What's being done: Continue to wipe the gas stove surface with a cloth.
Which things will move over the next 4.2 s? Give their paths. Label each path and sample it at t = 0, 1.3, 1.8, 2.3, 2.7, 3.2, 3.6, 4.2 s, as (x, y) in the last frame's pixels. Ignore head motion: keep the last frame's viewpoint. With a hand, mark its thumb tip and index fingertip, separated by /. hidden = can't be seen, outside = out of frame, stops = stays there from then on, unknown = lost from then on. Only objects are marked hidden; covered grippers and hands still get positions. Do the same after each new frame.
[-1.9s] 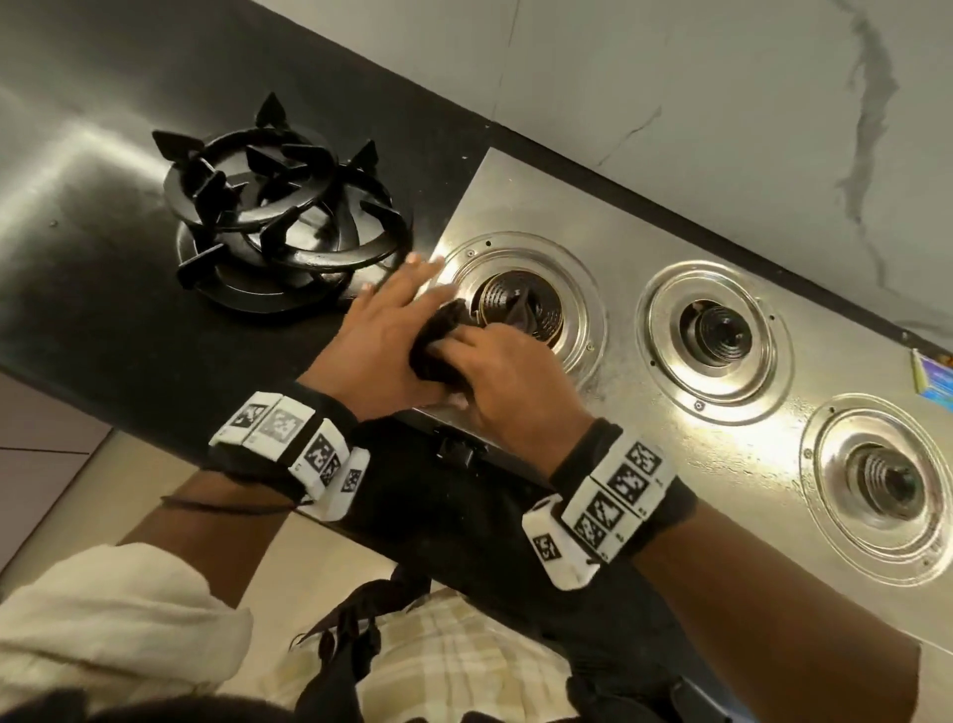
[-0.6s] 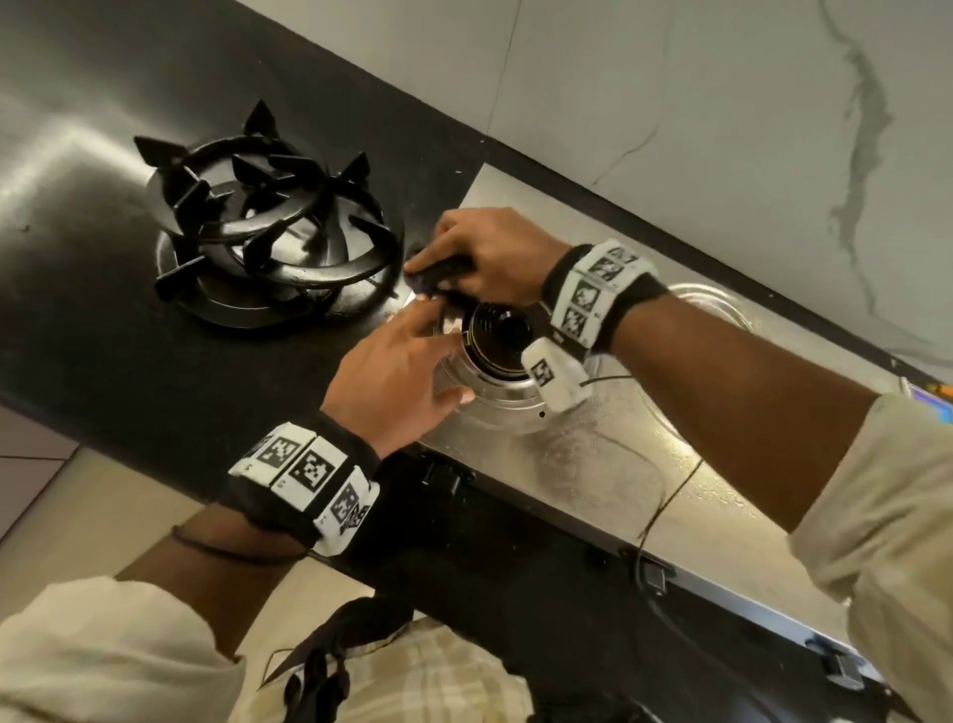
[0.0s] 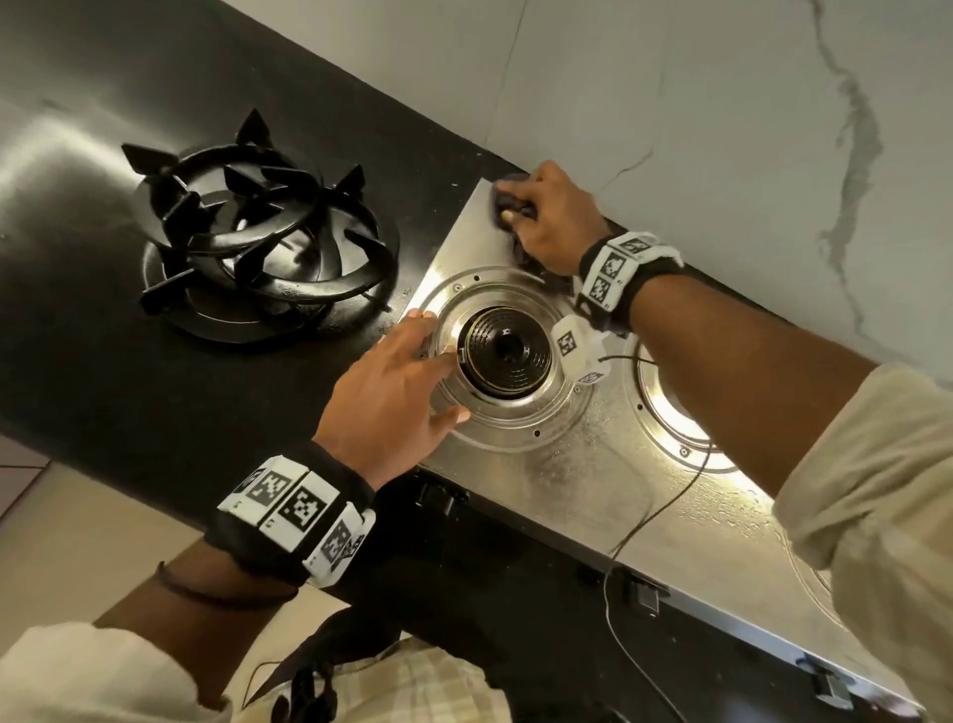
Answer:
dark grey cloth: (514, 206) (590, 386) (563, 310) (576, 381) (569, 336) (576, 360) (577, 329) (733, 490)
left hand: (464, 415)/(455, 368) (520, 446)/(532, 382) (517, 419)/(491, 316) (511, 412)/(488, 315) (512, 416)/(487, 308) (517, 413)/(490, 309) (513, 414)/(490, 309) (527, 431)/(544, 344)
right hand: (507, 212)/(497, 193) (584, 386)/(586, 354) (556, 317)/(545, 297) (561, 371)/(553, 351) (549, 338)/(542, 324) (564, 352)/(560, 334) (586, 316)/(580, 298) (730, 507)/(744, 477)

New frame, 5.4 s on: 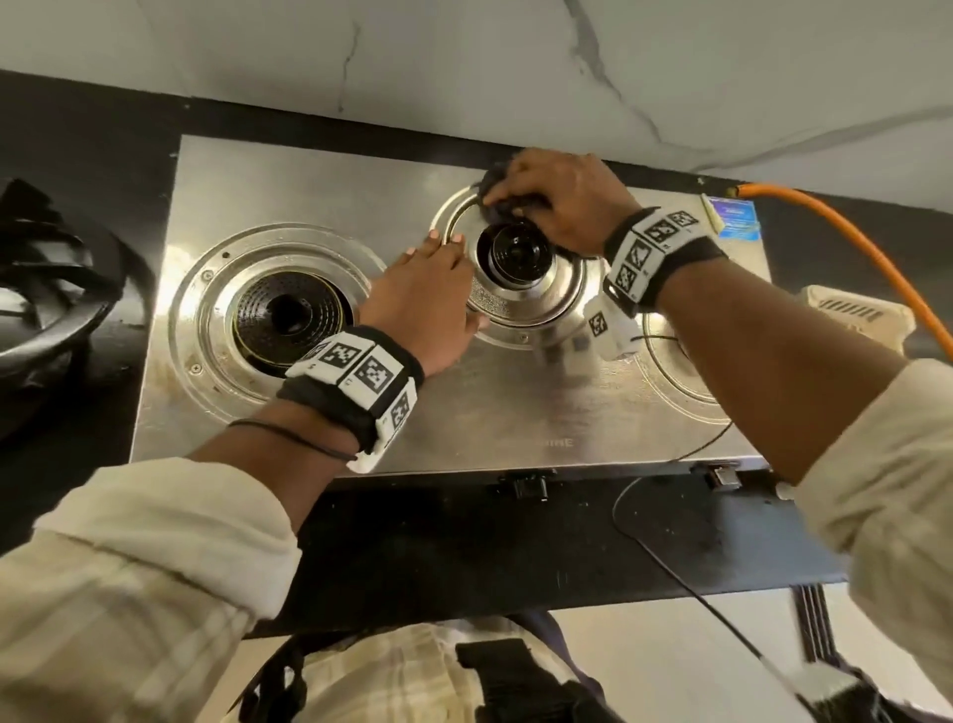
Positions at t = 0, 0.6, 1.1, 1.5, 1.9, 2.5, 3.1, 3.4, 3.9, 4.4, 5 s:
dark grey cloth: (503, 189) (508, 335) (461, 293) (505, 326) (578, 271) (421, 230) (591, 240) (571, 308) (551, 345) (571, 236) (529, 238)
left hand: (486, 312)/(468, 258) (474, 317)/(462, 275) (463, 300)/(451, 252) (468, 333)/(485, 280) (492, 334)/(490, 295) (487, 341)/(489, 294) (486, 344)/(485, 293) (487, 351)/(484, 292) (497, 367)/(488, 298) (544, 415)/(514, 317) (548, 416)/(514, 317)
right hand: (521, 206)/(492, 199) (515, 328)/(504, 302) (461, 264)/(455, 261) (517, 327)/(511, 295) (585, 267)/(575, 240) (443, 234)/(400, 218) (610, 243)/(591, 220) (590, 320)/(583, 287) (563, 362)/(538, 326) (594, 237)/(574, 199) (544, 232)/(522, 215)

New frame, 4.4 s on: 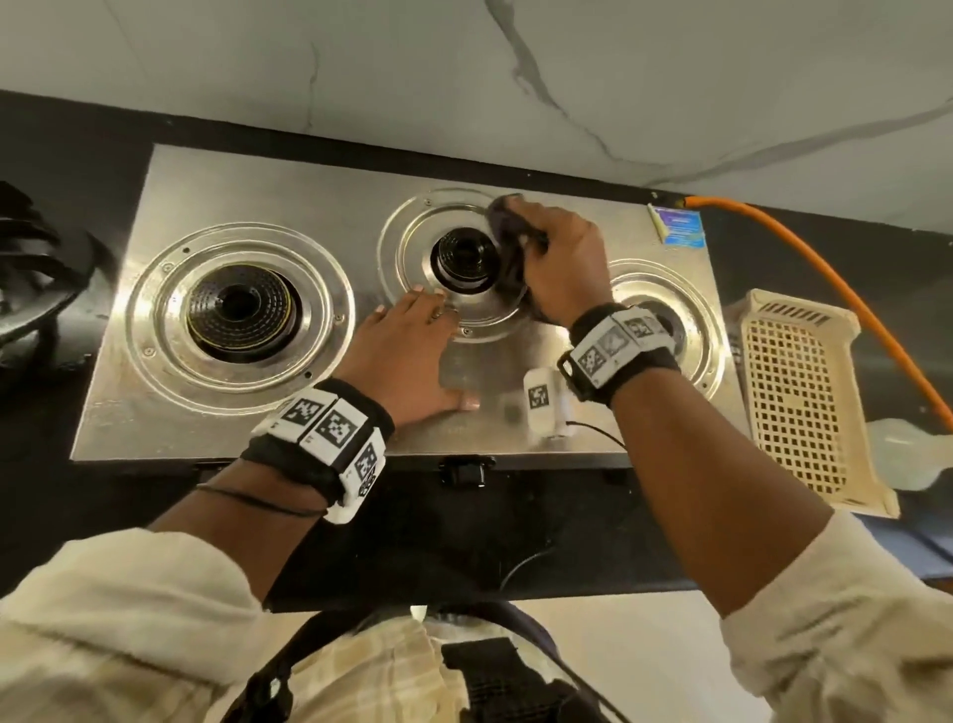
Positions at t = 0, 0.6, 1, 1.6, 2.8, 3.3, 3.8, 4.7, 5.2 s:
dark grey cloth: (509, 236) (470, 238) (489, 298) (514, 187) (566, 345) (707, 403) (680, 402) (705, 329) (632, 379)
left hand: (480, 403)/(457, 312) (484, 403)/(456, 311) (483, 402)/(456, 312) (507, 425)/(507, 322) (528, 433)/(510, 318) (602, 445)/(584, 334) (629, 394)/(603, 332) (621, 382)/(598, 346) (608, 376)/(597, 344)
right hand: (530, 237)/(511, 202) (482, 232)/(463, 216) (496, 277)/(486, 258) (530, 189)/(517, 184) (573, 374)/(572, 325) (711, 420)/(713, 389) (687, 415)/(683, 384) (711, 336)/(696, 319) (634, 394)/(624, 368)

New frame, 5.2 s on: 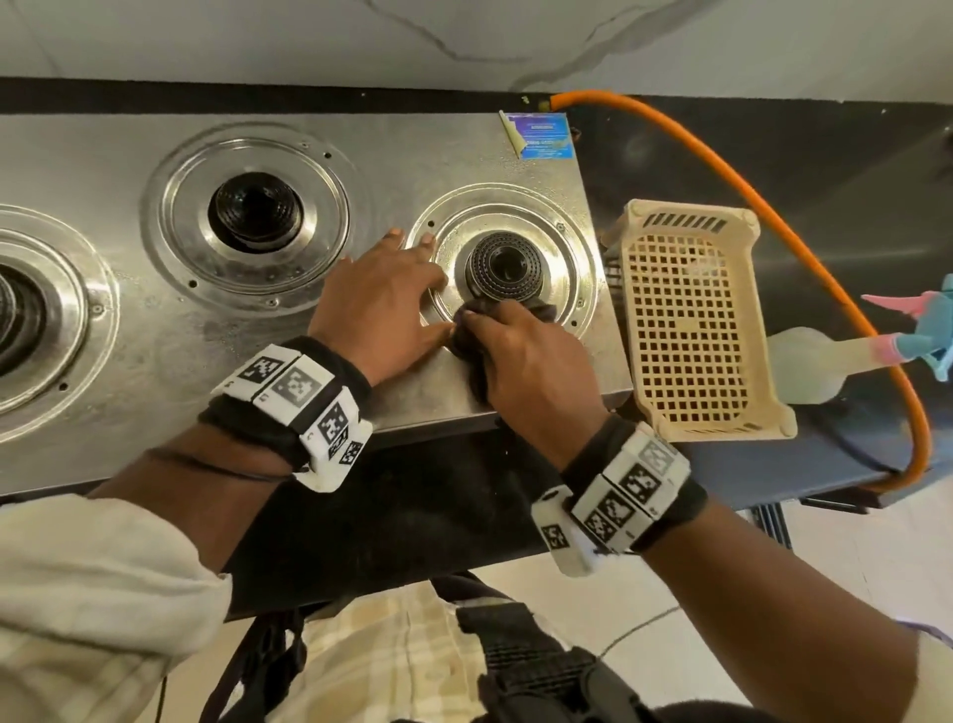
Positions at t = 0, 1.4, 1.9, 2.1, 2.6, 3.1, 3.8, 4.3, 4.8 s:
dark grey cloth: (476, 331) (440, 200) (559, 224) (560, 238) (509, 126) (480, 144) (592, 309) (471, 341) (390, 201)
left hand: (451, 331)/(440, 294) (473, 330)/(447, 280) (474, 325)/(446, 271) (473, 326)/(446, 272) (472, 322)/(448, 271) (472, 325)/(448, 275) (473, 327)/(449, 278) (426, 376)/(392, 270) (427, 400)/(365, 254)
right hand: (477, 349)/(469, 319) (480, 225)/(440, 232) (566, 245)/(544, 226) (565, 251)/(549, 229) (520, 120)/(501, 101) (500, 154)/(471, 143) (591, 326)/(581, 314) (457, 386)/(447, 355) (387, 235)/(376, 221)

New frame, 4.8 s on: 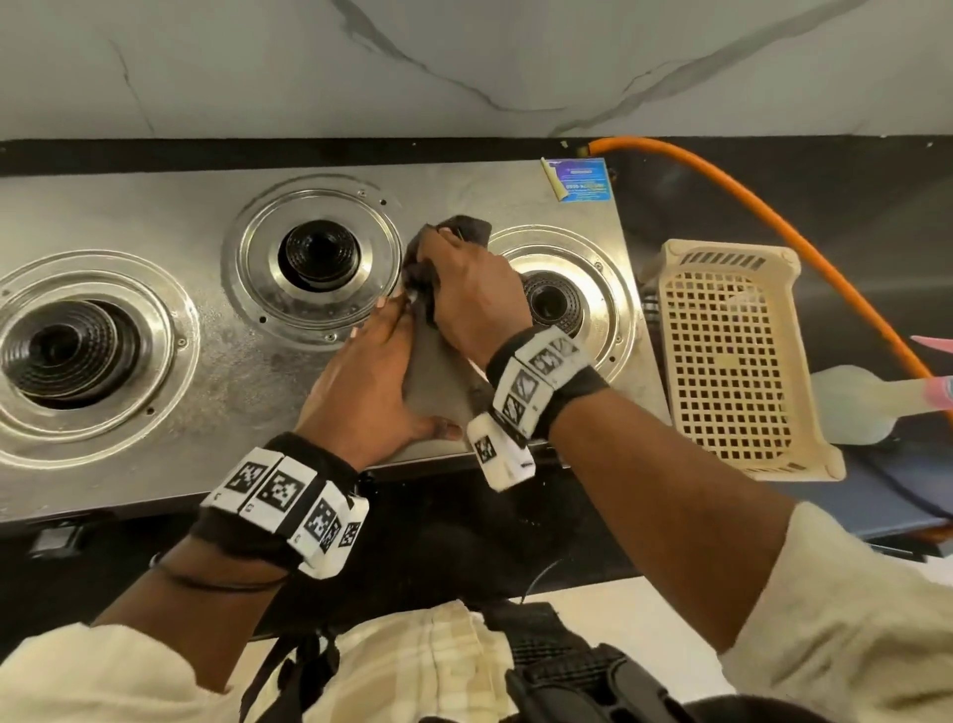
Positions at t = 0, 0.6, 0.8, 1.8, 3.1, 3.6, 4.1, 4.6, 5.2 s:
dark grey cloth: (441, 246) (550, 401) (611, 377) (556, 241) (575, 204) (430, 232) (440, 224) (415, 294) (189, 339)
left hand: (472, 432)/(417, 294) (470, 457)/(422, 302) (488, 410)/(465, 302) (504, 391)/(488, 301) (501, 399)/(490, 308) (502, 404)/(492, 312) (469, 431)/(430, 313) (319, 480)/(274, 382) (153, 510)/(167, 432)
right hand: (437, 276)/(427, 263) (561, 435)/(535, 400) (611, 393)/(601, 365) (584, 262)/(546, 260) (576, 208)/(560, 198) (457, 255)/(416, 251) (449, 250)/(422, 235) (418, 330)/(387, 307) (192, 384)/(157, 361)

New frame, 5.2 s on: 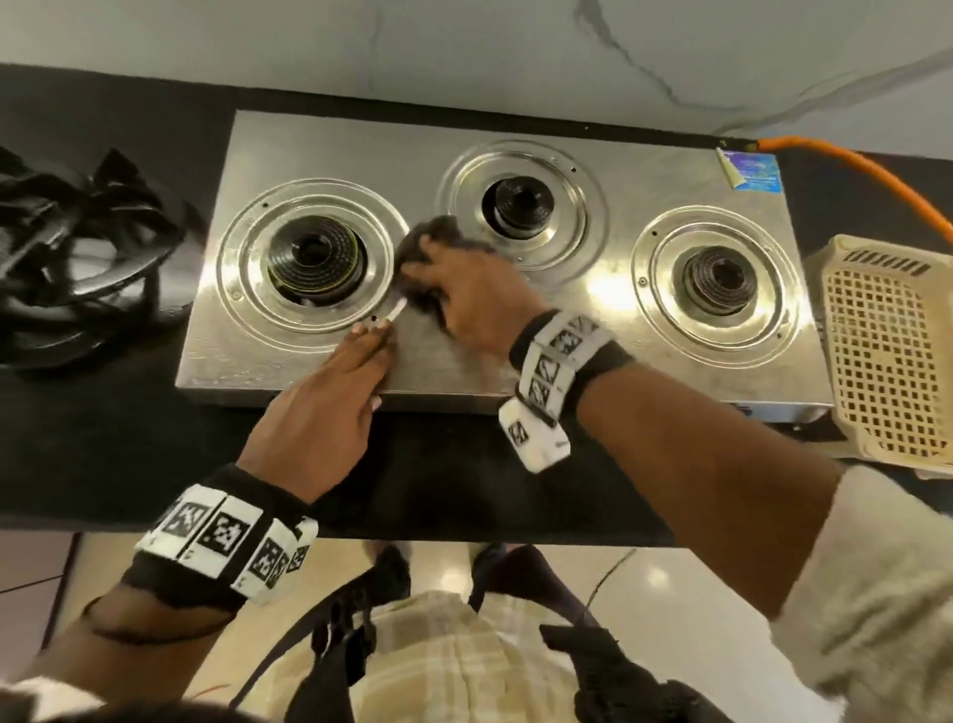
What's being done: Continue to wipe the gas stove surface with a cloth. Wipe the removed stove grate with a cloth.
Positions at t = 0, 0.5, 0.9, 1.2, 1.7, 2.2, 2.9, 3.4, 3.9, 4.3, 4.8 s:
dark grey cloth: (429, 256) (379, 332) (233, 322) (416, 309) (227, 321) (220, 332) (212, 323) (209, 311) (188, 270) (2, 139) outside
black round stove grate: (27, 224) (27, 224) (27, 224) (27, 224) (27, 224) (27, 224) (20, 235) (12, 234) outside outside (2, 205)
left hand: (375, 400)/(395, 335) (233, 416)/(259, 360) (201, 399)/(187, 328) (208, 398)/(185, 327) (201, 399)/(194, 326) outside (16, 274)/outside outside outside outside outside
right hand: (426, 295)/(396, 273) (377, 375)/(343, 343) (234, 367)/(203, 332) (420, 342)/(405, 305) (217, 374)/(195, 339) (227, 330)/(185, 291) (223, 323)/(177, 288) (225, 312)/(171, 278) (199, 271)/(160, 234) (23, 136)/outside outside

